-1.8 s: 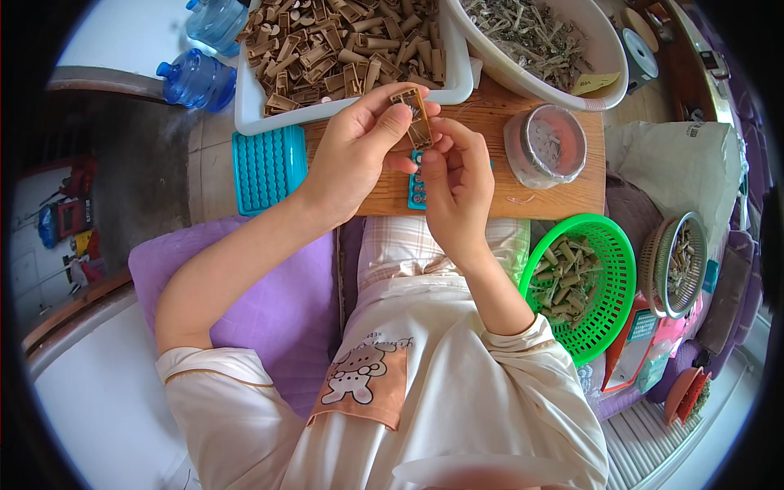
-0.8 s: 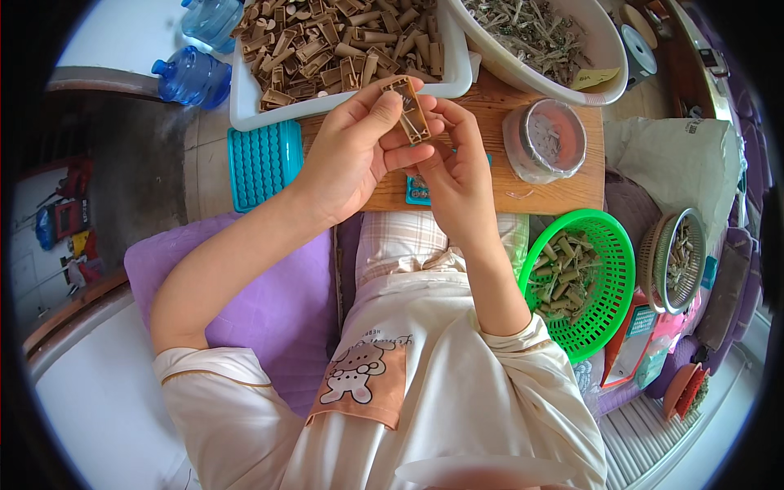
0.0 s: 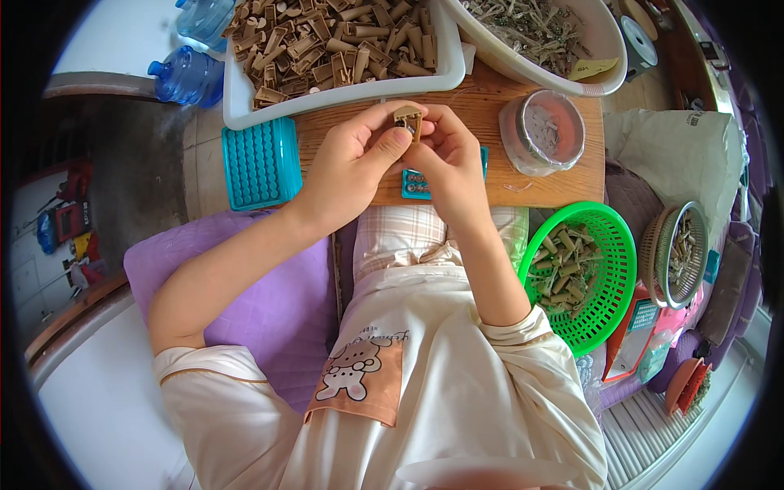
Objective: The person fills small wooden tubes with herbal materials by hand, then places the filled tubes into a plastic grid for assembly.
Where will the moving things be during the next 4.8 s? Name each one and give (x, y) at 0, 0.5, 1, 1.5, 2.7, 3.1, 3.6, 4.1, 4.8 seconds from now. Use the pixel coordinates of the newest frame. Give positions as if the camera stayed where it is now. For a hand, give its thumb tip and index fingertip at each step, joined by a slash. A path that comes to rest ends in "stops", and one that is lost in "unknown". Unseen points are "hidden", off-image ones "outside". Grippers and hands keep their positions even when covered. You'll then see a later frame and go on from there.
brown half-tube casing: (408, 124) (388, 192) (392, 201) (397, 195) (400, 194) (400, 193) (396, 187) (400, 198) (408, 210)
left hand: (406, 130)/(422, 111) (388, 178)/(403, 170) (398, 190)/(411, 182) (401, 184)/(413, 173) (404, 197)/(415, 183) (402, 201)/(415, 193) (399, 190)/(413, 185) (401, 202)/(416, 193) (411, 219)/(425, 214)
right hand: (406, 139)/(406, 118) (437, 172)/(429, 163) (443, 161)/(444, 147) (419, 187)/(426, 174) (416, 195)/(421, 187) (425, 198)/(421, 188) (442, 177)/(442, 166) (418, 202)/(422, 194) (395, 97)/(393, 71)

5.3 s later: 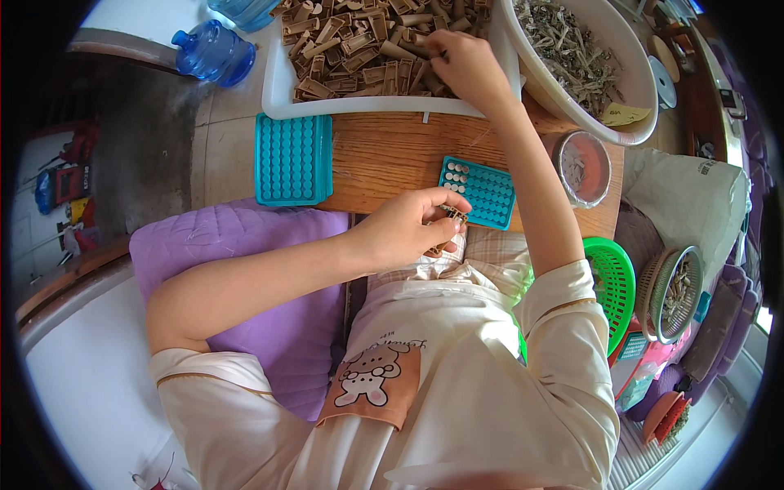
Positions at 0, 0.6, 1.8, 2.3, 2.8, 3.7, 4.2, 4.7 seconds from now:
brown half-tube casing: (445, 225) (448, 180) (466, 193) (459, 181) (445, 140) (439, 156) (447, 175) (454, 193)
brown half-tube cover: hidden (511, 151) (471, 193) (461, 181) (446, 140) (441, 157) (448, 175) (455, 193)
bundled silver wire light string: hidden hidden (430, 163) (449, 175) (466, 186) (458, 200) (460, 223) (456, 229)
small clear plastic tab: hidden hidden hidden hidden hidden hidden (540, 164) (473, 177)
left hand: (456, 225)/(466, 215) (444, 172)/(456, 149) (492, 217)/(484, 181) (460, 161)/(479, 156) (435, 116)/(458, 122) (433, 131)/(449, 142) (443, 150)/(460, 163) (461, 168)/(470, 179)
right hand: (440, 61)/(433, 43) (515, 166)/(516, 153) (421, 205)/(421, 205) (459, 198)/(437, 202) (567, 159)/(566, 153) (595, 163)/(589, 158) (545, 162)/(544, 153) (485, 176)/(486, 170)

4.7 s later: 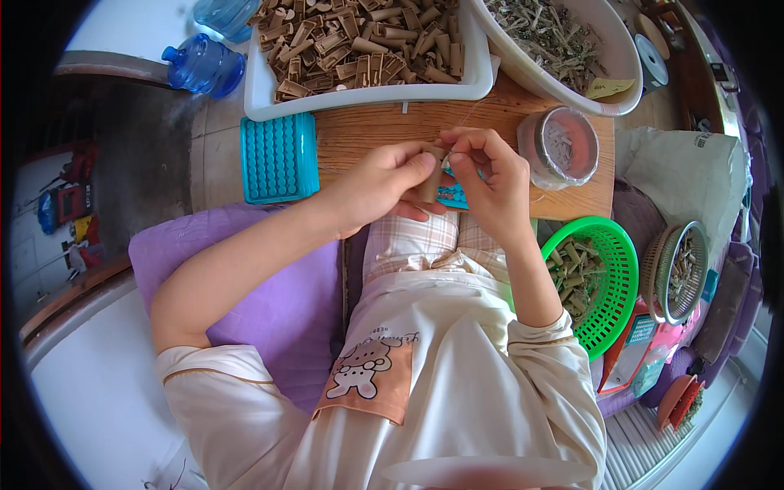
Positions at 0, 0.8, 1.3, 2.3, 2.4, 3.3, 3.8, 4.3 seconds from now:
brown half-tube casing: (429, 174) (420, 178) (430, 178) (451, 240) (442, 243) hidden hidden hidden
brown half-tube cover: (430, 174) (421, 178) (431, 178) (452, 242) (443, 245) hidden hidden hidden
brown half-tube casing: hidden hidden hidden hidden hidden hidden (368, 59) (407, 201)
bundled silver wire light string: (434, 210) (427, 220) (432, 215) (420, 178) (419, 172) hidden hidden hidden
left hand: (431, 147)/(445, 160) (423, 154)/(437, 175) (430, 159)/(443, 173) (467, 299)/(480, 212) (465, 287)/(469, 220) (386, 71)/(392, 58) (374, 47)/(375, 46) (413, 177)/(426, 189)
right hand: (458, 155)/(458, 148) (443, 166)/(444, 163) (462, 155)/(460, 151) (453, 256)/(426, 239) (423, 257)/(417, 242) (618, 224)/(619, 215) (578, 56)/(581, 56) (576, 59)/(579, 58)

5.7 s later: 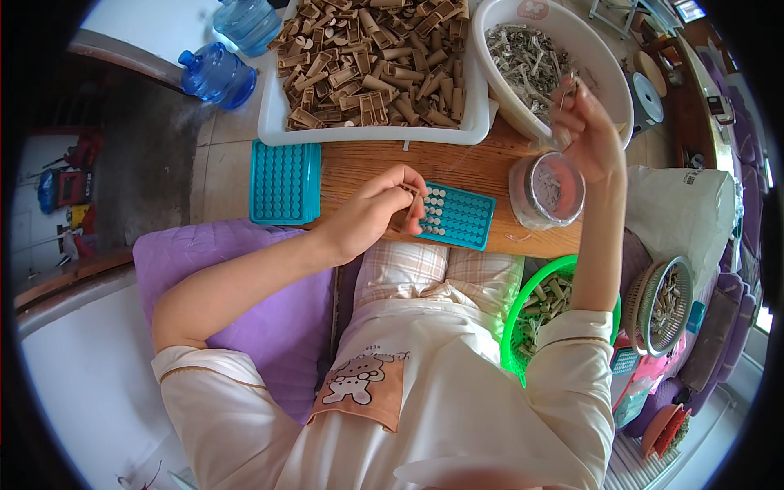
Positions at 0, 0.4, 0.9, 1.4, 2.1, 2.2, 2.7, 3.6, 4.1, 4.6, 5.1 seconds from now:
brown half-tube casing: (403, 208) (397, 203) (383, 188) (391, 195) (396, 209) (397, 214) (394, 211) hidden hidden (374, 221) (393, 242)
bundled silver wire light string: (567, 96) (434, 172) (420, 214) (414, 235) (421, 249) (419, 252) (419, 249) (522, 223) hidden hidden hidden
left hand: (408, 193)/(425, 191) (432, 214)/(425, 188) (417, 193)/(417, 191) (424, 201)/(421, 203) (427, 219)/(424, 219) (431, 225)/(429, 223) (431, 223)/(428, 220) (403, 196)/(407, 183) (378, 192)/(386, 179) (386, 203)/(394, 193) (410, 221)/(420, 225)
right hand: (576, 90)/(566, 80) (457, 170)/(453, 169) (445, 196)/(439, 192) (461, 203)/(452, 195) (443, 254)/(447, 249) (444, 258)/(448, 255) (452, 252)/(455, 207) (563, 276)/(547, 233) (619, 404)/(622, 395) (659, 348)/(662, 338) (552, 79)/(545, 74)

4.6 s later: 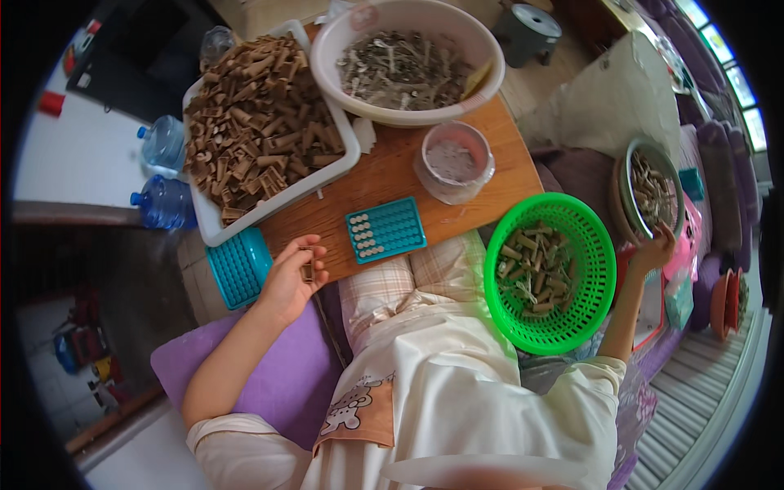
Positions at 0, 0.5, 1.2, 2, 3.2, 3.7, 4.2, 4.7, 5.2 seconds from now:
brown half-tube casing: (307, 271) (327, 279) (331, 274) (294, 256) (305, 241) (290, 237) (301, 239) (323, 248) (324, 254)
bundled silver wire light string: hidden hidden outside (324, 253) (327, 282) hidden hidden hidden hidden
left hand: (309, 251)/(313, 241) (331, 256)/(343, 255) (330, 258)/(349, 256) (318, 273)/(301, 236) (296, 240)/(307, 217) (282, 238)/(287, 214) (287, 232)/(303, 218) (323, 257)/(322, 234) (319, 245)/(328, 231)
right hand: (661, 234)/(659, 223) (410, 64)/(404, 63) outside (329, 260)/(335, 252) (332, 258)/(329, 235) (318, 253)/(319, 220) (325, 255)/(314, 218) (320, 260)/(313, 227) (380, 237)/(373, 223)

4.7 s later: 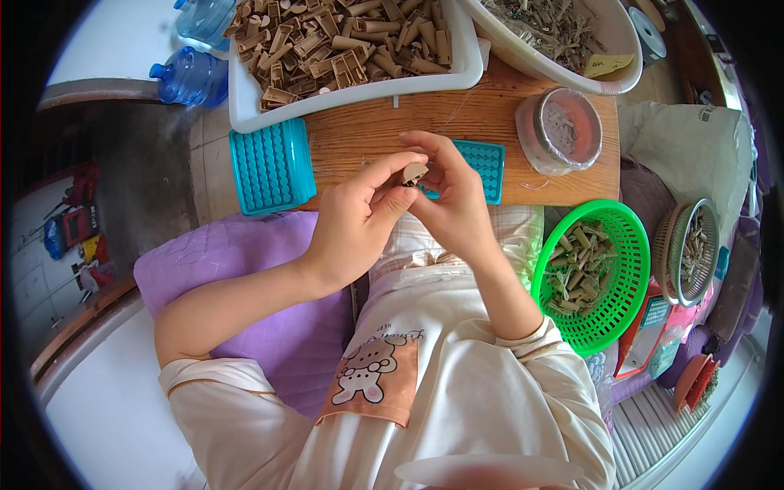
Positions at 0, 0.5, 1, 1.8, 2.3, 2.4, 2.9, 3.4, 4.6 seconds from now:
brown half-tube casing: (412, 175) (406, 181) (414, 185) (409, 184) (423, 186) (422, 188) (410, 179) (409, 187) (408, 189)
left hand: (411, 189)/(416, 157) (406, 168)/(418, 153) (417, 183)/(424, 156) (409, 180)/(427, 169) (421, 193)/(434, 176) (419, 196)/(432, 177) (411, 186)/(426, 178) stops
right hand: (399, 187)/(404, 142) (456, 175)/(453, 158) (453, 179)/(458, 168) (450, 149)/(445, 136) (440, 190)/(448, 181) (437, 192)/(446, 186) (458, 167)/(464, 152) (451, 161)/(449, 146) (403, 100)/(398, 72)

